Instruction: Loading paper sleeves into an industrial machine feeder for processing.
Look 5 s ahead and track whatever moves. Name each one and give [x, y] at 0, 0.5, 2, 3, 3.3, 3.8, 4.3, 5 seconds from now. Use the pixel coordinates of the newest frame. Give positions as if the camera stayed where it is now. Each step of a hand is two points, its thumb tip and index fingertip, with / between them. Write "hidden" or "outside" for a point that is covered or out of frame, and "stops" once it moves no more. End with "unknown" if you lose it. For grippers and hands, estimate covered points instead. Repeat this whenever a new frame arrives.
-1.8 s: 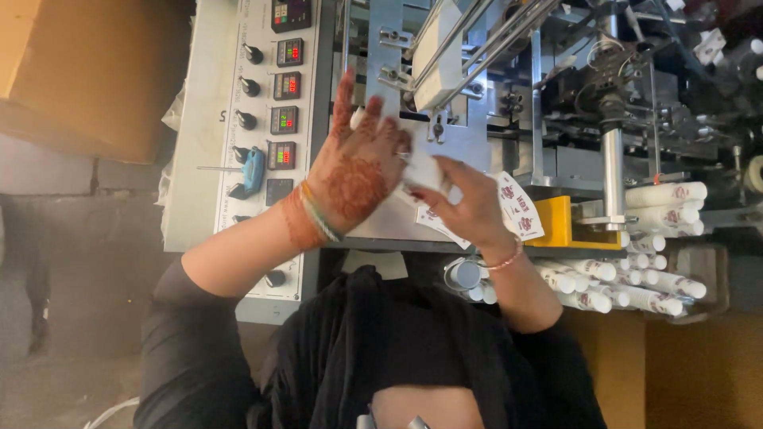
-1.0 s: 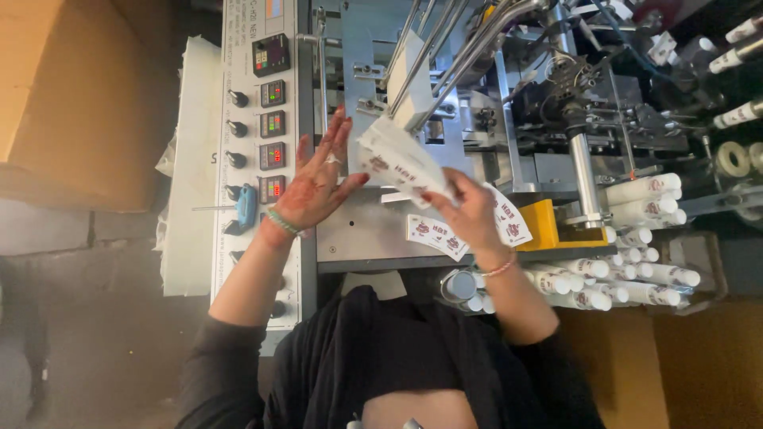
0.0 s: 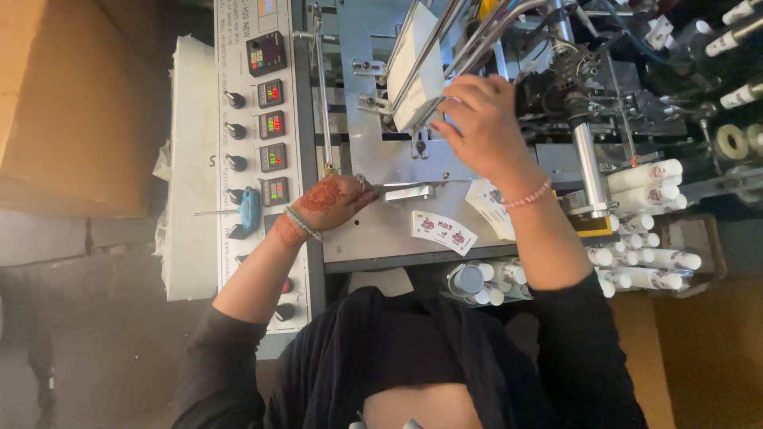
stack of printed paper sleeves: [444, 231] [439, 227] [395, 237] [402, 263] [396, 259] [412, 266] [378, 234] [378, 238]
small bunch of printed paper sleeves: hidden hidden hidden hidden hidden hidden [492, 202] [429, 274]
left hand: [375, 196]/[366, 196] [411, 111]/[405, 109] [379, 241]/[381, 231] [406, 280]/[396, 260] [400, 272]/[392, 252] [403, 250]/[405, 243] [366, 224]/[365, 222] [412, 291]/[404, 285]
right hand: [439, 131]/[446, 104] [438, 241]/[442, 233] [398, 246]/[401, 228] [416, 261]/[415, 258] [390, 251]/[410, 249] [420, 249]/[422, 234] [489, 219]/[504, 203] [445, 291]/[445, 269]

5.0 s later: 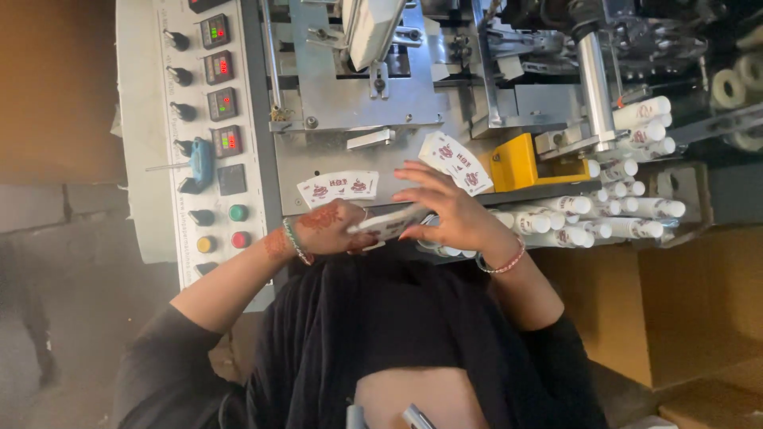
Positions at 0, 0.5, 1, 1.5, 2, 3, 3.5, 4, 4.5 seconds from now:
stack of printed paper sleeves: [337, 187] [337, 187] [337, 187] [339, 178] [353, 186] [343, 188] [343, 188] [347, 192] [350, 186]
small bunch of printed paper sleeves: [389, 222] [364, 230] [352, 220] [339, 174] hidden hidden hidden hidden hidden
small bunch of printed paper sleeves: hidden hidden hidden hidden [452, 149] [366, 250] [356, 230] [349, 187] hidden
left hand: [372, 240]/[366, 235] [376, 250]/[372, 221] [358, 230]/[352, 216] [347, 190]/[334, 160] [355, 205]/[342, 173] [374, 262]/[373, 242] [361, 241]/[356, 228] [353, 204]/[334, 180] [340, 193]/[334, 171]
right hand: [402, 237]/[402, 214] [383, 239]/[371, 225] [340, 204]/[364, 207] [348, 178]/[349, 165] [452, 172]/[460, 153] [385, 249]/[387, 241] [347, 214]/[370, 214] [360, 184]/[359, 167] [451, 171]/[460, 152]

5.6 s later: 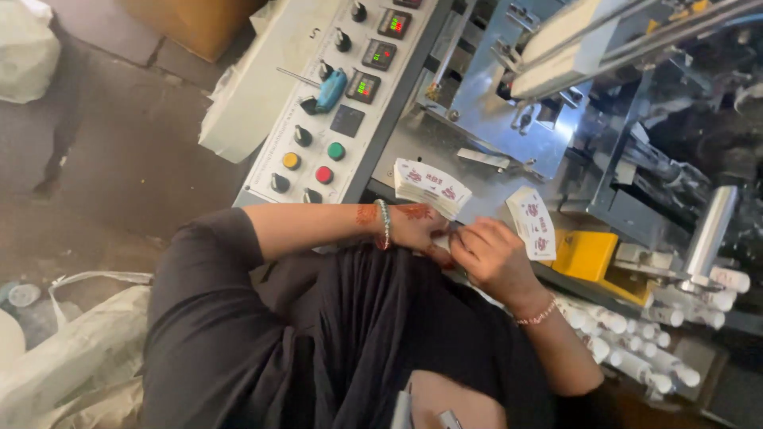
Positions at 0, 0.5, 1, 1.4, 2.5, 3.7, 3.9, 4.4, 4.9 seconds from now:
stack of printed paper sleeves: [432, 187] [432, 187] [434, 197] [443, 199] [518, 131] hidden hidden hidden hidden
small bunch of printed paper sleeves: [447, 243] [427, 232] [439, 190] hidden hidden hidden hidden hidden hidden
stack of printed paper sleeves: hidden hidden hidden hidden hidden hidden hidden [533, 208] [572, 231]
left hand: [441, 274]/[429, 254] [422, 244]/[425, 229] [427, 201]/[433, 168] [431, 193]/[443, 179] [527, 135]/[548, 110] [461, 131]/[459, 133] [473, 127]/[461, 130] [556, 89]/[552, 87] [456, 197]/[455, 206]
right hand: [458, 254]/[453, 242] [436, 213]/[447, 224] [437, 210]/[451, 177] [453, 214]/[461, 179] [502, 177]/[525, 159] unknown

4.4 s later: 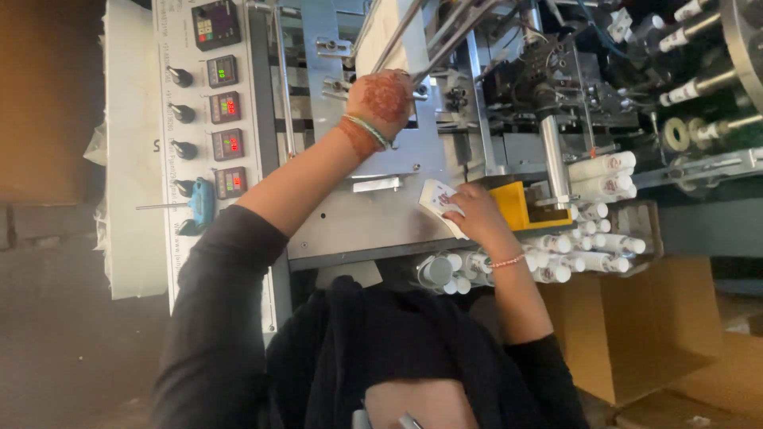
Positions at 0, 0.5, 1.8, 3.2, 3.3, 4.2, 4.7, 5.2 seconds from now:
stack of printed paper sleeves: [445, 201] [482, 214] [426, 374] [356, 246] [356, 246] [356, 246] [361, 240] [356, 232]
small bunch of printed paper sleeves: hidden hidden hidden [402, 279] [393, 285] [372, 259] hidden hidden
left hand: [402, 96]/[398, 94] [372, 241]/[376, 248] [413, 377]/[410, 364] [383, 290]/[385, 285] [386, 300]/[384, 290] [363, 272]/[363, 255] [355, 261]/[345, 226] [354, 251]/[337, 214]
right hand: [445, 215]/[450, 200] [475, 230]/[490, 218] [443, 384]/[433, 373] [415, 293]/[415, 276] [409, 297]/[404, 280] [391, 271]/[379, 248] [401, 217]/[407, 210] [442, 226]/[454, 221]

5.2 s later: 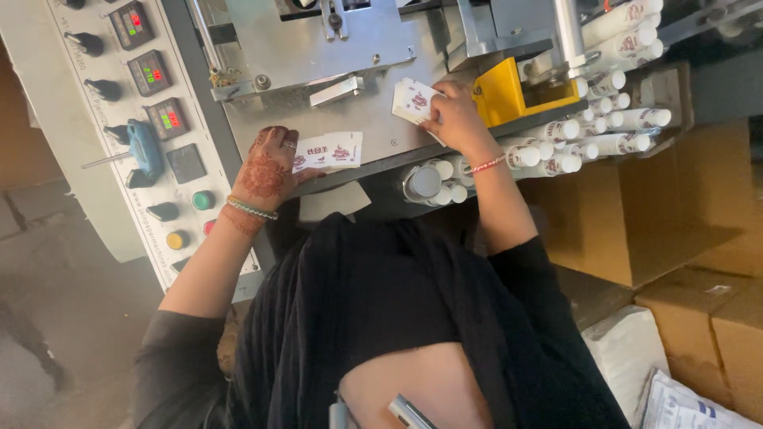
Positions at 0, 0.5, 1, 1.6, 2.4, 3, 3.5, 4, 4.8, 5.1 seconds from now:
stack of printed paper sleeves: [322, 153] [322, 151] [316, 155] [316, 155] [319, 150] [319, 145] [322, 149] [303, 158] stops
small bunch of printed paper sleeves: [420, 102] [435, 93] [368, 198] [358, 203] [322, 145] hidden hidden hidden hidden hidden
pile of printed paper sleeves: [420, 111] [420, 111] [420, 111] [420, 111] [420, 111] [413, 103] [411, 103] [320, 39] [330, 179] [343, 197]
left hand: [322, 175]/[294, 135] [335, 167]/[339, 156] [361, 210]/[365, 198] [352, 219]/[345, 190] [330, 172]/[301, 134] [328, 167]/[295, 130] [332, 150]/[319, 136] [296, 60]/[296, 44] [348, 204]/[327, 180] [350, 212]/[337, 184]
right hand: [424, 130]/[437, 121] [435, 121]/[450, 110] [385, 210]/[382, 183] [380, 218]/[357, 194] [334, 147]/[331, 125] [404, 124]/[417, 116] [406, 126]/[410, 110] [342, 53]/[340, 13] [350, 171]/[350, 169] [352, 199]/[337, 184]

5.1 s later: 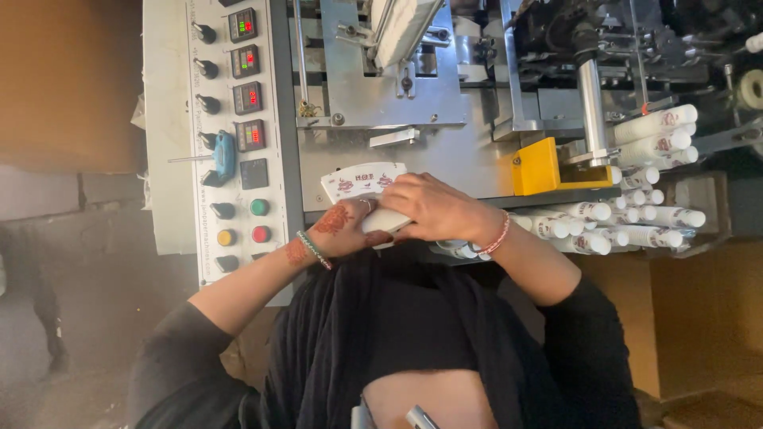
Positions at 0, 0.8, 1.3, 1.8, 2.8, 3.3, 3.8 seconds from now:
stack of printed paper sleeves: [364, 181] [364, 181] [374, 183] [363, 181] [374, 122] [378, 88] outside
pile of printed paper sleeves: [386, 219] [365, 163] hidden hidden hidden hidden hidden
left hand: [388, 236]/[380, 210] [366, 181]/[355, 172] [365, 206]/[362, 178] [368, 201]/[362, 173] [395, 122]/[376, 61] [361, 116]/[317, 46] [321, 131]/[318, 129]
right hand: [395, 221]/[386, 205] [376, 175]/[372, 153] [382, 205]/[382, 176] [372, 209]/[366, 152] [381, 148]/[384, 152] [403, 132]/[410, 107] outside

